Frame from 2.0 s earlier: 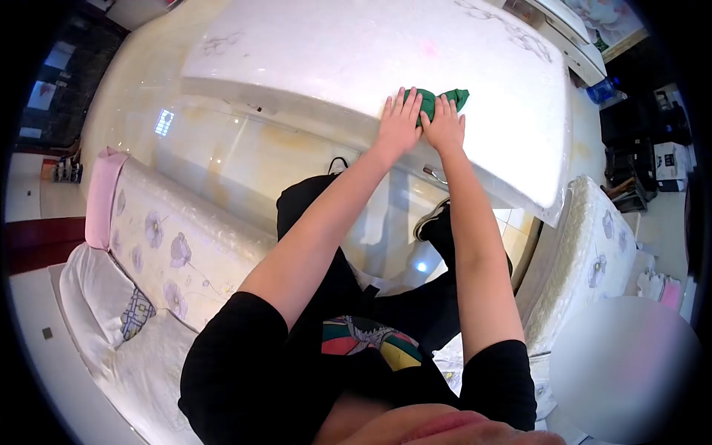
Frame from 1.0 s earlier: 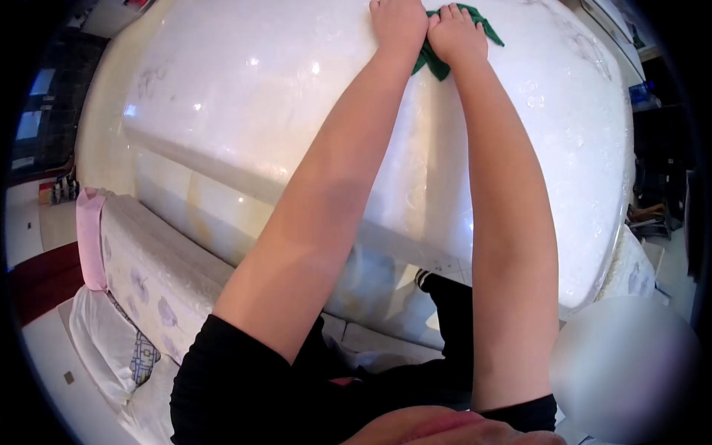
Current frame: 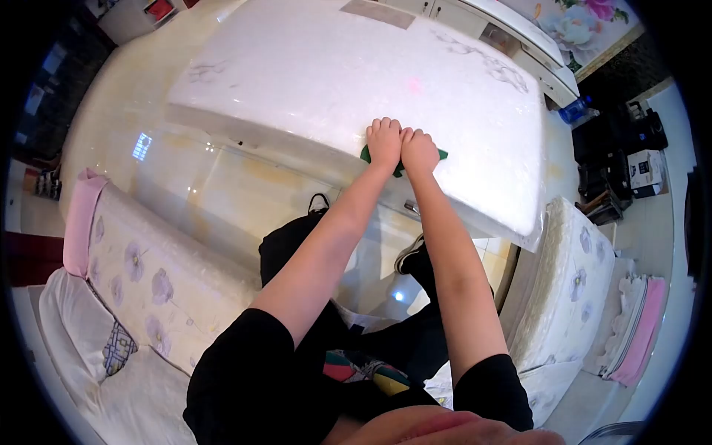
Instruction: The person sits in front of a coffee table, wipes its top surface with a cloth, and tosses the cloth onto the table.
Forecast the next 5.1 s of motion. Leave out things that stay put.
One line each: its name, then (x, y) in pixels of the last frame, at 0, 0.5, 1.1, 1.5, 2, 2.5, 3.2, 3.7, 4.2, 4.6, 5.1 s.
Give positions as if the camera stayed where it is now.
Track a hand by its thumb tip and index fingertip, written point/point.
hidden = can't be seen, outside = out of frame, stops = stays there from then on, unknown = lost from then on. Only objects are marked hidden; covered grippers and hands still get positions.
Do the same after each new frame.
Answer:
green cloth: (403, 156) (402, 89) (401, 98) (398, 144) (403, 108) (419, 74) (404, 146) (405, 94) (405, 110) (405, 124) (407, 143)
left hand: (405, 128)/(398, 130) (405, 64)/(397, 65) (401, 73)/(394, 76) (403, 141)/(399, 135) (414, 95)/(407, 93) (419, 53)/(412, 51) (408, 141)/(399, 139) (417, 81)/(409, 79) unknown
right hand: (409, 129)/(415, 138) (414, 66)/(416, 75) (409, 72)/(410, 86) (410, 134)/(412, 148) (420, 92)/(422, 105) (427, 57)/(428, 62) (414, 135)/(417, 145) (419, 80)/(426, 86) unknown

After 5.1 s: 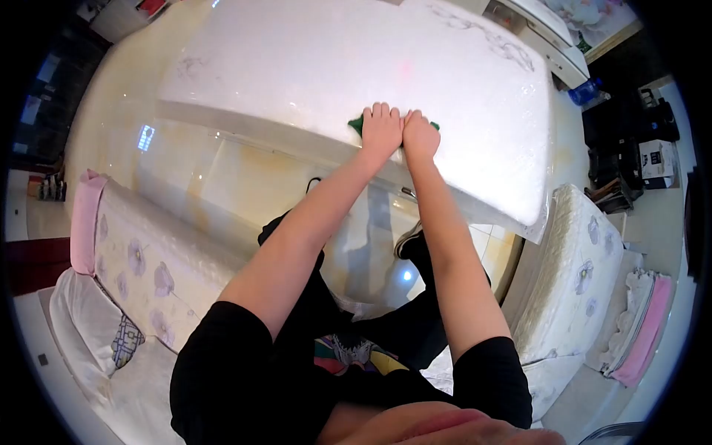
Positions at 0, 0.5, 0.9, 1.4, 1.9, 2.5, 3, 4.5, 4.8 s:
green cloth: (398, 127) (399, 68) (398, 62) (398, 139) (398, 124) (409, 60) (401, 117) (404, 89) (401, 140)
left hand: (402, 119)/(393, 117) (412, 53)/(402, 53) (410, 49)/(401, 49) (401, 129)/(389, 127) (405, 112)/(396, 110) (408, 39)/(400, 40) (399, 121)/(390, 110) (404, 102)/(400, 80) (390, 159)/(394, 135)
right hand: (409, 114)/(414, 124) (417, 53)/(422, 61) (417, 50)/(423, 58) (411, 123)/(415, 133) (409, 105)/(416, 114) (415, 41)/(420, 47) (403, 116)/(418, 117) (415, 105)/(417, 88) (411, 159)/(414, 138)

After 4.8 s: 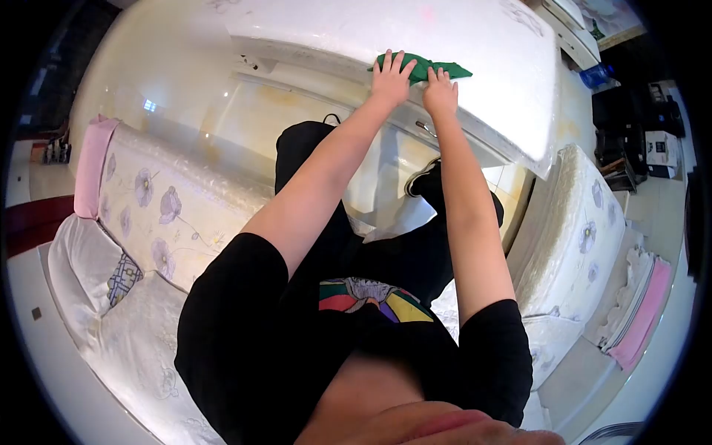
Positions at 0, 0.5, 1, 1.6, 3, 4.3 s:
green cloth: (419, 67) (420, 59) (413, 10) (421, 48) (426, 15) (432, 29)
left hand: (409, 81)/(414, 60) (419, 65)/(417, 46) (417, 14)/outside (417, 58)/(419, 40) (421, 8)/outside (437, 36)/(435, 21)
right hand: (428, 84)/(432, 67) (425, 65)/(431, 59) (420, 6)/(422, 10) (426, 57)/(432, 63) (426, 11)/(433, 10) (408, 99)/(402, 87)

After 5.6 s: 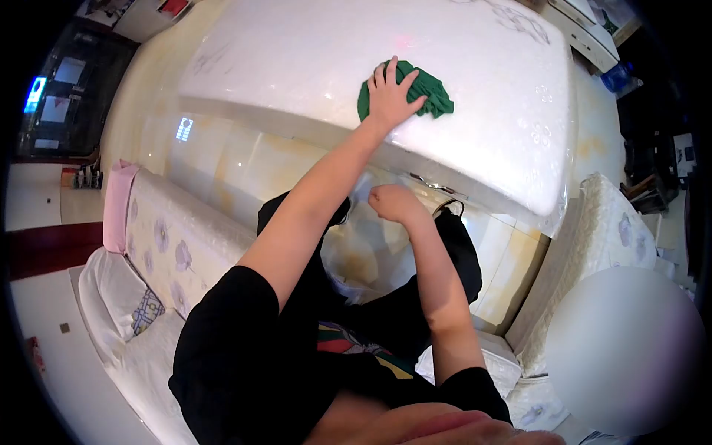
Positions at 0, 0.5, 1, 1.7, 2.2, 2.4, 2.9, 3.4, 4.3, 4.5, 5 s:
green cloth: (406, 89) (415, 40) (388, 119) (396, 72) (402, 46) (400, 56) (392, 121) (398, 81) (397, 41) (380, 70) (363, 115)
left hand: (424, 99)/(420, 74) (429, 39)/(424, 23) (402, 140)/(405, 122) (404, 89)/(405, 66) (413, 49)/(410, 29) (413, 71)/(414, 49) (410, 154)/(410, 120) (418, 100)/(417, 74) (413, 58)/(408, 36) unknown
right hand: (373, 197)/(377, 201) (344, 185)/(344, 187) (396, 174)/(391, 173) (376, 68)/(386, 54) (380, 30)/(391, 21) (384, 57)/(396, 45) (377, 133)/(388, 112) (375, 82)/(391, 67) (372, 40)/(387, 29) (359, 73)/(373, 59) (340, 139)/(352, 112)

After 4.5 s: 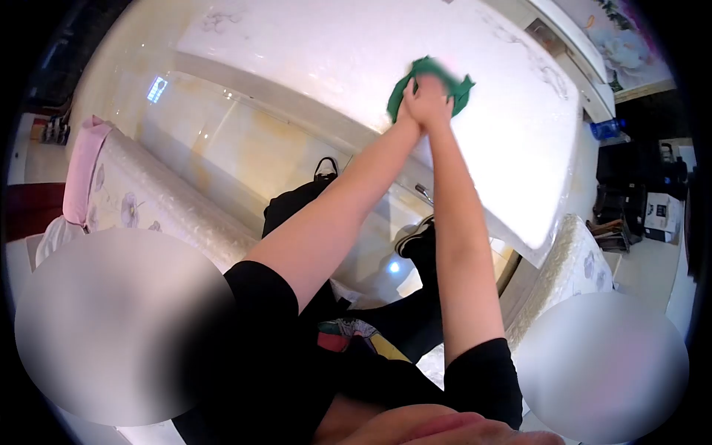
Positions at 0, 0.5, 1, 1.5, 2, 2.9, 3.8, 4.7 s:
green cloth: (429, 88) (411, 132) (415, 116) (420, 78) (414, 96) (375, 262) (368, 272) (372, 273)
right hand: (411, 85)/(423, 75) (381, 148)/(399, 124) (379, 122)/(399, 99) (391, 71)/(404, 60) (388, 97)/(400, 85) (396, 257)/(381, 252) (385, 258)/(380, 263) (384, 259)/(373, 256)

